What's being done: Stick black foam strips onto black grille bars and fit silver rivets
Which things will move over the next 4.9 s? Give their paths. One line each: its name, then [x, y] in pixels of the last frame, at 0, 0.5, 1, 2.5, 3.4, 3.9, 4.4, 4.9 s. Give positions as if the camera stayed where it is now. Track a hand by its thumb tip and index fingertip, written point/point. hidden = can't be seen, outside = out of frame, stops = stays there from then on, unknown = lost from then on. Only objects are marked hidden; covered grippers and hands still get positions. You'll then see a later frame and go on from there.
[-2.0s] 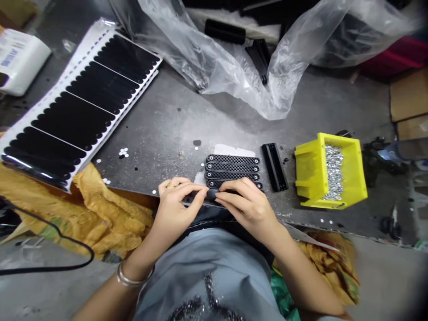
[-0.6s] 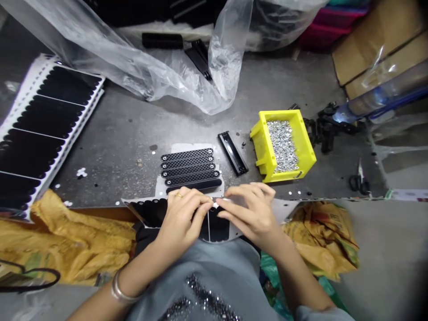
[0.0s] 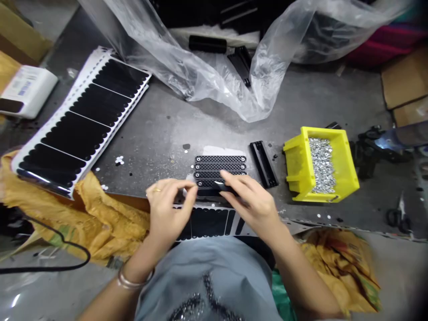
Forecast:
white backing sheet of foam strips: [214, 223] [214, 223] [214, 223] [232, 212] [209, 209] [209, 209] [235, 214] [236, 227]
black foam strip: hidden hidden hidden [226, 207] [214, 178] [218, 176] stops
left hand: [197, 189]/[198, 190] [195, 183]/[196, 186] [194, 182]/[191, 188] [219, 204]/[223, 216] [188, 173]/[194, 175] [194, 173]/[193, 179] [216, 201]/[220, 193] [227, 209]/[224, 224]
right hand: [230, 194]/[222, 180] [208, 190]/[202, 187] [242, 183]/[237, 181] [226, 226]/[220, 218] [202, 180]/[196, 178] [235, 175]/[232, 172] [255, 204]/[255, 199] [237, 224]/[237, 211]

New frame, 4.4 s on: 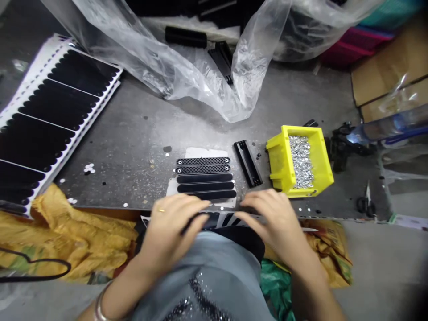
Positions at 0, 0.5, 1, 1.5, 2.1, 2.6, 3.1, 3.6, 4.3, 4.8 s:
white backing sheet of foam strips: [221, 219] [223, 231] [225, 225] [218, 232] [213, 233] [213, 233] [213, 233] [213, 233] [223, 235] [214, 223]
black foam strip: hidden hidden hidden [283, 261] [270, 211] [196, 175] [198, 174] stops
left hand: [200, 208]/[204, 200] [212, 216]/[210, 232] [209, 216]/[209, 231] [208, 209]/[209, 209] [234, 173]/[229, 158] [167, 171]/[173, 172] [176, 169]/[174, 176] [175, 170]/[172, 174] [198, 217]/[201, 226] [176, 195]/[176, 189]
right hand: [240, 207]/[239, 203] [222, 230]/[221, 217] [220, 235]/[218, 218] [309, 257]/[300, 255] [265, 211]/[273, 199] [183, 177]/[177, 176] [200, 176]/[194, 171] [228, 168]/[222, 165] [208, 233]/[202, 222] [225, 183]/[219, 169]

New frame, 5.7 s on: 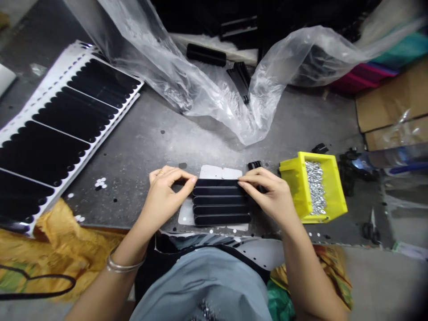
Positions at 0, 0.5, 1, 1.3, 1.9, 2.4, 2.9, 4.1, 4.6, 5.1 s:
white backing sheet of foam strips: [224, 243] [224, 243] [224, 243] [224, 243] [232, 251] [225, 239] [216, 242] [216, 242] [236, 248] [212, 247]
set of five black grille bars: [220, 202] [220, 202] [229, 199] [219, 194] stops
black foam strip: [219, 192] [219, 192] [225, 182] hidden hidden hidden hidden hidden hidden hidden
black foam strip: [217, 183] [222, 183] [226, 175] hidden hidden hidden hidden hidden hidden hidden
black foam strip: hidden hidden hidden hidden [254, 255] [245, 262] [213, 215] [215, 212] stops
black foam strip: hidden hidden hidden hidden [247, 267] hidden hidden hidden [241, 271] [220, 207]
left hand: [194, 179]/[194, 185] [213, 197]/[208, 171] [234, 241]/[202, 169] [197, 240]/[166, 178] [244, 243]/[250, 241] [231, 231]/[233, 236] [184, 214]/[187, 212] [210, 232]/[211, 225] [231, 234]/[230, 243] [187, 213]/[189, 212]
right hand: [242, 183]/[236, 181] [269, 188]/[261, 177] [214, 233]/[229, 172] [233, 225]/[240, 186] [263, 246]/[263, 235] [263, 263]/[262, 265] [209, 225]/[201, 218] [258, 240]/[251, 230] [262, 276]/[260, 278] [218, 219]/[208, 210]

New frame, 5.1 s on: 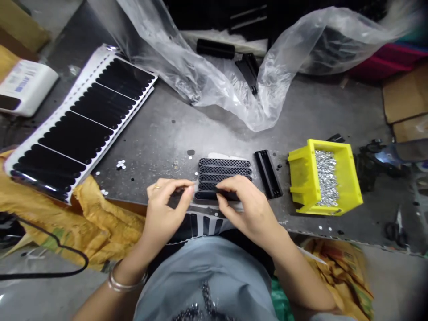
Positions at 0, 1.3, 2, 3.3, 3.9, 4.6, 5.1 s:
white backing sheet of foam strips: [214, 225] [214, 225] [237, 225] [220, 226] [220, 226] [226, 237] [218, 224]
black foam strip: hidden hidden hidden [211, 181] [219, 179] stops
black foam strip: hidden hidden hidden hidden hidden [236, 263] [232, 178]
left hand: [192, 191]/[194, 191] [199, 185]/[195, 192] [233, 225]/[236, 218] [196, 177]/[199, 180] [198, 174]/[196, 181] [220, 218]/[224, 225] [195, 182]/[198, 182]
right hand: [220, 198]/[211, 188] [245, 189]/[239, 185] [268, 225]/[260, 221] [206, 183]/[201, 180] [243, 179]/[238, 177] [241, 249]/[239, 241] [226, 179]/[218, 164]

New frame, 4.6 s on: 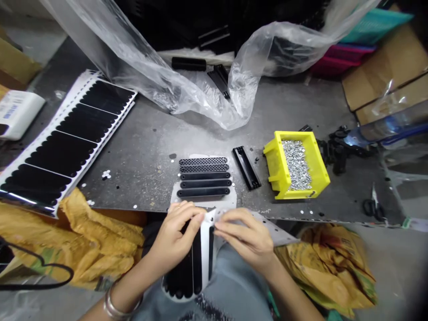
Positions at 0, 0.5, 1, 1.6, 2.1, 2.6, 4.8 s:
white backing sheet of foam strips: [214, 234] [205, 221] [205, 221] [205, 221] [212, 223] [209, 232] [206, 227]
set of five black grille bars: [204, 177] [204, 177] [204, 177] [204, 177] [204, 177] [204, 177] [66, 262]
black foam strip: [211, 250] [206, 174] [191, 170] [198, 168] [203, 168] [203, 168] hidden
black foam strip: hidden hidden hidden hidden [201, 236] [230, 241] hidden
left hand: [199, 212]/[205, 219] [176, 183]/[179, 183] [179, 170]/[180, 175] [180, 169]/[179, 176] [188, 217]/[194, 223] [180, 212]/[186, 216] [57, 266]/[75, 253]
right hand: [220, 238]/[213, 229] [203, 176]/[194, 163] [189, 175]/[185, 172] [216, 166]/[213, 166] [202, 234]/[196, 222] [218, 248]/[214, 244] unknown

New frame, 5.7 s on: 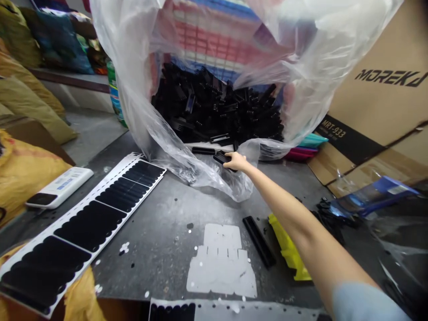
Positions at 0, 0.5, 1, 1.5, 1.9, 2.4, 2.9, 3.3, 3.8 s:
black grille bar: [259, 241] [259, 241] [259, 241] [244, 229] [225, 235] [228, 242] stops
black grille bar: [221, 160] [223, 251] [221, 257] [219, 262] [197, 273] [225, 258] stops
black grille bar: [225, 156] [228, 256] [222, 246] [227, 250] stops
black grille bar: hidden hidden hidden hidden hidden hidden [182, 164] [213, 174] [230, 208]
right hand: [220, 164]/[221, 158] [239, 259]/[227, 250] [247, 247]/[236, 236] [255, 237]/[245, 222] [244, 237]/[229, 229] [233, 199]/[220, 193] [181, 172]/[185, 165] [214, 178]/[216, 173] [236, 203]/[229, 203]

